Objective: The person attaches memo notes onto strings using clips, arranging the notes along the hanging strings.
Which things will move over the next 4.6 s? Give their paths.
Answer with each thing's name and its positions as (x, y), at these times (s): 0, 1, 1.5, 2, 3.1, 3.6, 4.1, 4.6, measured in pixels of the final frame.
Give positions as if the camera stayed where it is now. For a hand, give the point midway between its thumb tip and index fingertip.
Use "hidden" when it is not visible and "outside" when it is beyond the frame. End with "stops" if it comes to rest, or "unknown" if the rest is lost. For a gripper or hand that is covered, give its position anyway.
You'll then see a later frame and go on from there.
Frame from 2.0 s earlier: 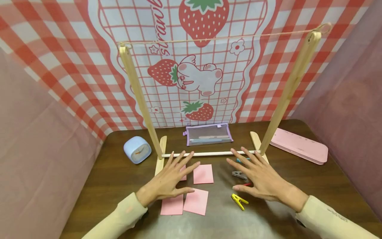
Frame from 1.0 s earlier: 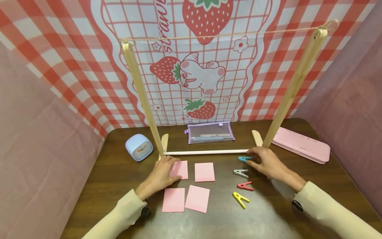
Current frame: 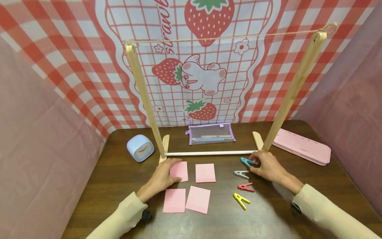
pink memo note: (179, 171) (180, 165) (180, 151) (179, 139) (172, 102) (168, 90) (163, 83) (164, 80)
light blue clip: (247, 162) (235, 159) (221, 151) (203, 136) (177, 84) (167, 61) (158, 34) (157, 33)
left hand: (181, 169) (181, 166) (180, 155) (177, 143) (173, 108) (171, 99) (166, 94) (167, 89)
right hand: (249, 164) (235, 160) (219, 151) (203, 138) (179, 86) (166, 55) (157, 24) (155, 23)

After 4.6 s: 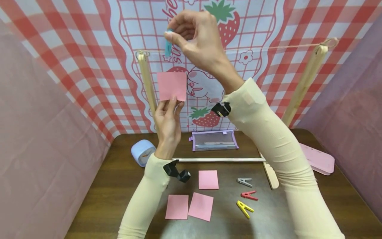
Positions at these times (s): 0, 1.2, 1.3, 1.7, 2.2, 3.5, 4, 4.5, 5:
pink memo note: (172, 86) (169, 84) (169, 84) (172, 80) (169, 77) stops
light blue clip: (168, 44) (167, 60) (167, 60) (168, 55) stops
left hand: (175, 96) (172, 92) (172, 92) (174, 93) (171, 95) (182, 111) (190, 128) (197, 149) (203, 169)
right hand: (167, 35) (163, 53) (163, 54) (163, 52) (173, 44) (225, 95) (237, 117) (243, 148) (246, 167)

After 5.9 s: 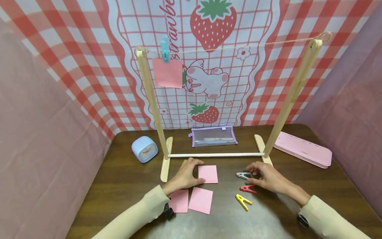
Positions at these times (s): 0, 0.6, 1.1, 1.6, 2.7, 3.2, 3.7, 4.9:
pink memo note: (208, 174) (208, 174) (208, 174) (209, 175) (208, 166) (205, 158) (201, 149) (202, 122)
gray clip: (243, 175) (244, 175) (244, 174) (243, 171) (239, 168) (234, 163) (231, 150) (216, 104)
left hand: (204, 172) (204, 172) (204, 174) (205, 173) (203, 163) (201, 160) (199, 150) (199, 126)
right hand: (246, 175) (247, 176) (247, 176) (246, 173) (239, 168) (236, 164) (231, 150) (219, 106)

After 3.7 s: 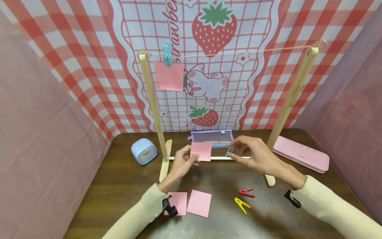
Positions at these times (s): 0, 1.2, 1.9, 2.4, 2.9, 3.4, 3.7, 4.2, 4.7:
pink memo note: (201, 151) (203, 125) (202, 105) (203, 95) (202, 88) (202, 84) (203, 83) stops
gray clip: (230, 152) (217, 107) (212, 72) (210, 48) (204, 49) (203, 57) stops
left hand: (199, 152) (199, 129) (198, 108) (198, 99) (198, 93) (198, 89) stops
right hand: (230, 152) (219, 109) (212, 69) (209, 40) (201, 39) (199, 49) (198, 51) (198, 54) (201, 46)

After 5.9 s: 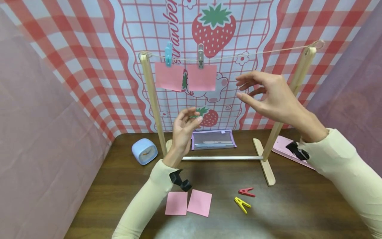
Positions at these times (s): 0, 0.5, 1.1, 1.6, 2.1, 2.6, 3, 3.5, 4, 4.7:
left hand: (198, 114) (194, 132) (196, 162) (198, 182) (197, 194) (198, 196) (198, 197) stops
right hand: (236, 89) (245, 120) (251, 150) (251, 167) (251, 180) (249, 186) (249, 188) (249, 190) (250, 191) (248, 186)

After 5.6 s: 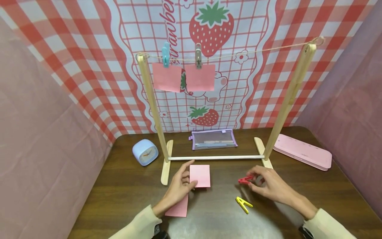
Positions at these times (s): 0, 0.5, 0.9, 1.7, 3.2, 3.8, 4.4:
pink memo note: (200, 176) (206, 174) (209, 168) (215, 150) (227, 102) (230, 90) (231, 83)
red clip: (246, 180) (242, 172) (240, 164) (240, 143) (237, 72) (240, 45) (236, 49)
left hand: (195, 171) (201, 175) (204, 168) (210, 151) (224, 105) (226, 94) (227, 90)
right hand: (247, 180) (244, 173) (243, 166) (238, 145) (239, 67) (242, 33) (235, 38)

